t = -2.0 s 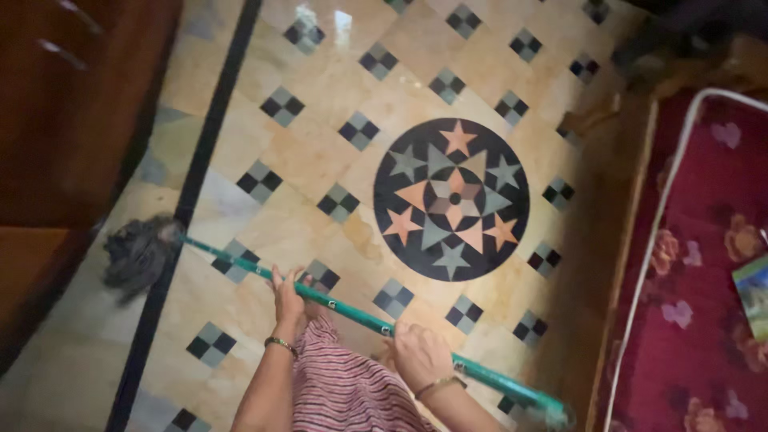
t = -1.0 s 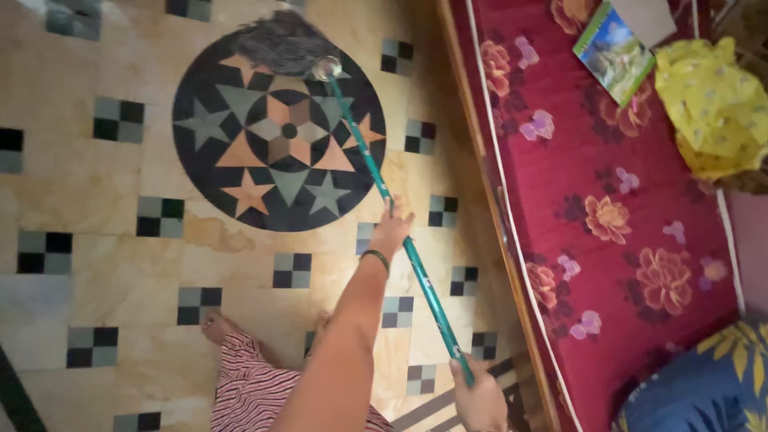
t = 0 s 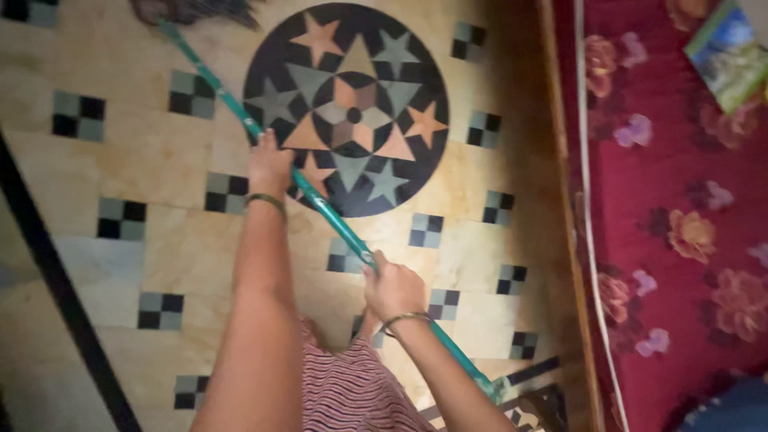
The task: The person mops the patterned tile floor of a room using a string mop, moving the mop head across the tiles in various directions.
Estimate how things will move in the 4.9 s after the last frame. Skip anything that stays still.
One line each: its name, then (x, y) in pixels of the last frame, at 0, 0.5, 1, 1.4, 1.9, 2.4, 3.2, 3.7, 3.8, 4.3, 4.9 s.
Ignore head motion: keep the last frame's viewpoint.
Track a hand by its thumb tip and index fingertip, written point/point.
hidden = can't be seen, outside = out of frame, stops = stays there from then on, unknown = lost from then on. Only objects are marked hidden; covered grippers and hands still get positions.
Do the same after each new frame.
string mop with green handle: (251, 125) (124, 238) (306, 188) (496, 196) (498, 239) (321, 262) (376, 244) (554, 291) (558, 302) (437, 330) outside
left hand: (283, 168)/(285, 163) (205, 249)/(187, 243) (363, 213)/(350, 209) (502, 248)/(497, 228) (482, 284)/(485, 272) (360, 279)/(353, 271) (426, 259)/(412, 245) (543, 334)/(546, 325) (547, 348)/(549, 338) (453, 344)/(451, 333) (239, 411)/(235, 402)
right hand: (365, 269)/(375, 258) (288, 326)/(284, 298) (452, 337)/(457, 310) (584, 401)/(596, 382) outside/(595, 430) (484, 407)/(487, 393) (572, 411)/(563, 373) outside outside outside outside

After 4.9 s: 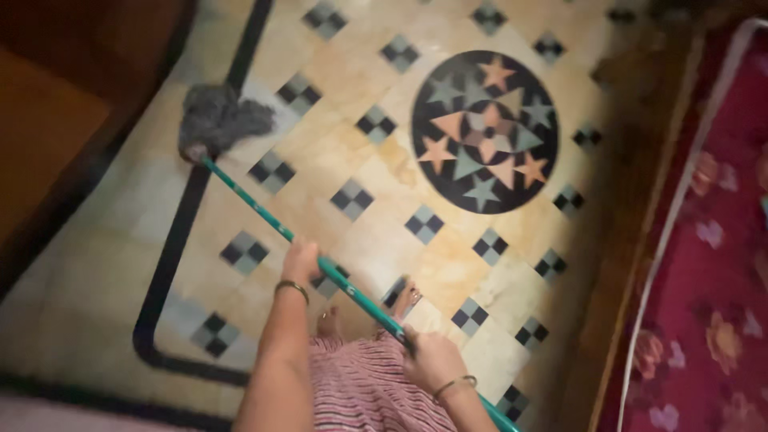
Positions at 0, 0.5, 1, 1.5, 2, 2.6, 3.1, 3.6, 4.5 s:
string mop with green handle: (284, 232) (131, 319) (96, 349) (241, 191) (223, 208) (67, 406) (54, 381) (13, 390) outside
left hand: (316, 263)/(316, 255) (200, 317)/(193, 310) (201, 314)/(177, 324) (319, 209)/(295, 204) (295, 223)/(289, 214) (167, 358)/(155, 369) (150, 335)/(142, 339) (118, 336)/(104, 348) (241, 357)/(241, 378)
right hand: (406, 347)/(399, 324) (285, 361)/(276, 336) (250, 364)/(239, 338) (369, 303)/(373, 272) (367, 297)/(367, 280) (218, 411)/(214, 387) (212, 371)/(192, 345) (169, 381)/(151, 360) (277, 416)/(267, 401)

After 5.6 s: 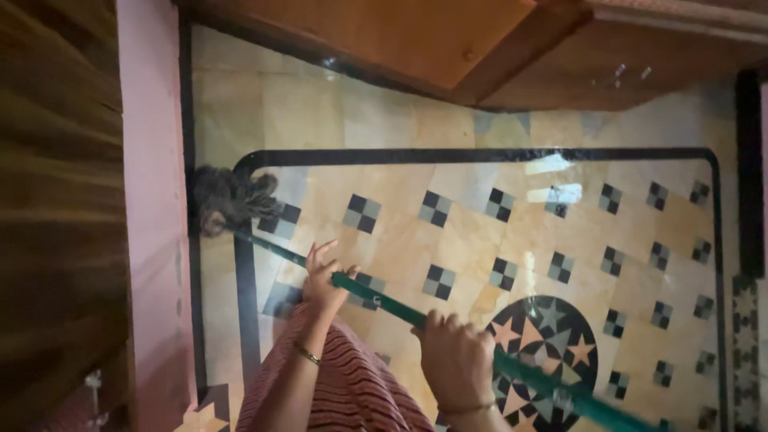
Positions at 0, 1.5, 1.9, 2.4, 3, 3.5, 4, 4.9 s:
string mop with green handle: (299, 260) (459, 182) (514, 228) (460, 203) (328, 212) (408, 245) (511, 307) (343, 249)
left hand: (355, 271)/(340, 279) (483, 245)/(468, 237) (501, 276)/(502, 269) (449, 251)/(454, 244) (361, 247)/(340, 242) (431, 290)/(415, 280) (501, 355)/(500, 349) (364, 287)/(357, 280)
right hand: (417, 331)/(441, 332) (499, 274)/(508, 287) (521, 316)/(529, 333) (489, 291)/(497, 295) (378, 283)/(382, 282) (446, 336)/(452, 329) (518, 408)/(525, 406) (390, 337)/(393, 328)

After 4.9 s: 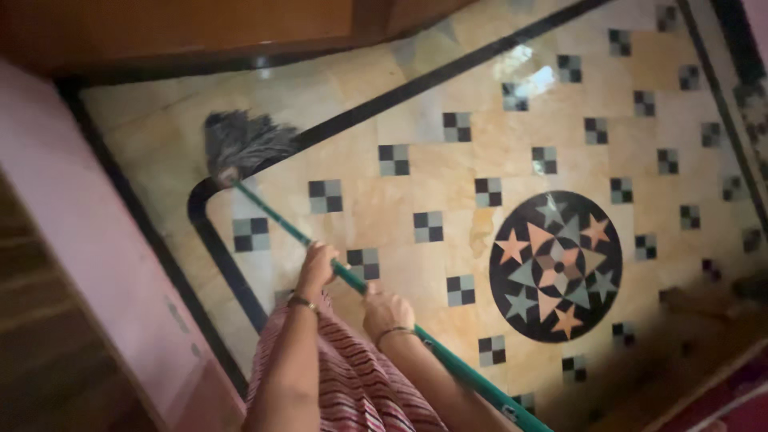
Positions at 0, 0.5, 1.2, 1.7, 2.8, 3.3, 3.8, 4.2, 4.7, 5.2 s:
string mop with green handle: (302, 239) (309, 250) (523, 276) (490, 291) (356, 308) (500, 335) (538, 388) (508, 369) (386, 335) (312, 390)
left hand: (344, 263)/(334, 260) (356, 250)/(343, 254) (540, 325)/(528, 313) (488, 328)/(493, 321) (397, 312)/(380, 317) (519, 371)/(502, 360) (519, 424)/(521, 421) (491, 398)/(498, 398) (395, 359)/(395, 351) (344, 392)/(332, 393)
right hand: (372, 301)/(374, 291) (388, 285)/(387, 277) (569, 378)/(571, 365) (540, 387)/(541, 385) (427, 367)/(427, 359) outside/(551, 420) outside outside outside outside

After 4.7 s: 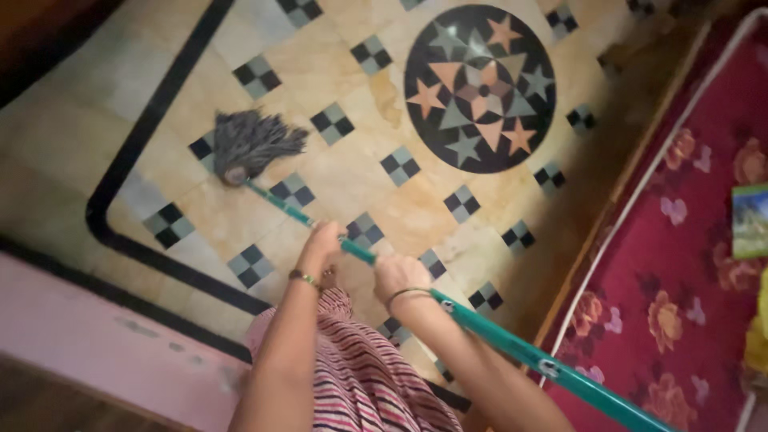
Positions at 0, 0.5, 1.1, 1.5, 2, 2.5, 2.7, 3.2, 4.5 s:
string mop with green handle: (306, 220) (268, 304) (451, 259) (535, 326) (493, 308) (375, 198) (312, 186) (347, 221) (461, 333)
left hand: (345, 243)/(341, 237) (314, 295)/(303, 302) (480, 295)/(463, 288) (523, 370)/(521, 364) (467, 348)/(474, 343) (379, 239)/(380, 235) (330, 225)/(328, 222) (383, 253)/(363, 251) (439, 364)/(439, 360)
right hand: (381, 273)/(384, 271) (339, 314)/(344, 318) (519, 348)/(513, 334) outside/(567, 430) (522, 416)/(526, 410) (416, 277)/(421, 272) (368, 257)/(372, 248) (407, 289)/(405, 282) outside

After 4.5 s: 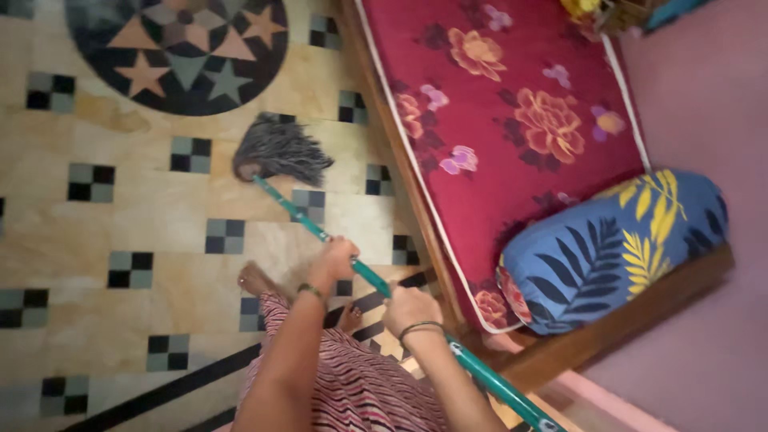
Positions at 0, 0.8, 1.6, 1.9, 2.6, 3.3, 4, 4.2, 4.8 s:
string mop with green handle: (319, 233) (219, 265) (417, 259) (372, 255) (111, 333) (140, 332) (400, 243) (373, 243) (95, 247)
left hand: (352, 267)/(349, 264) (274, 261)/(269, 262) (443, 304)/(448, 296) (408, 288)/(413, 280) (196, 315)/(187, 308) (218, 291)/(206, 307) (428, 286)/(435, 279) (400, 286)/(409, 275) (176, 253)/(178, 244)
right hand: (388, 301)/(394, 292) (309, 298)/(306, 272) (487, 343)/(495, 331) (451, 319)/(456, 306) (182, 315)/(191, 309) (222, 317)/(224, 312) (469, 328)/(474, 316) (446, 319)/(449, 306) (163, 274)/(170, 258)

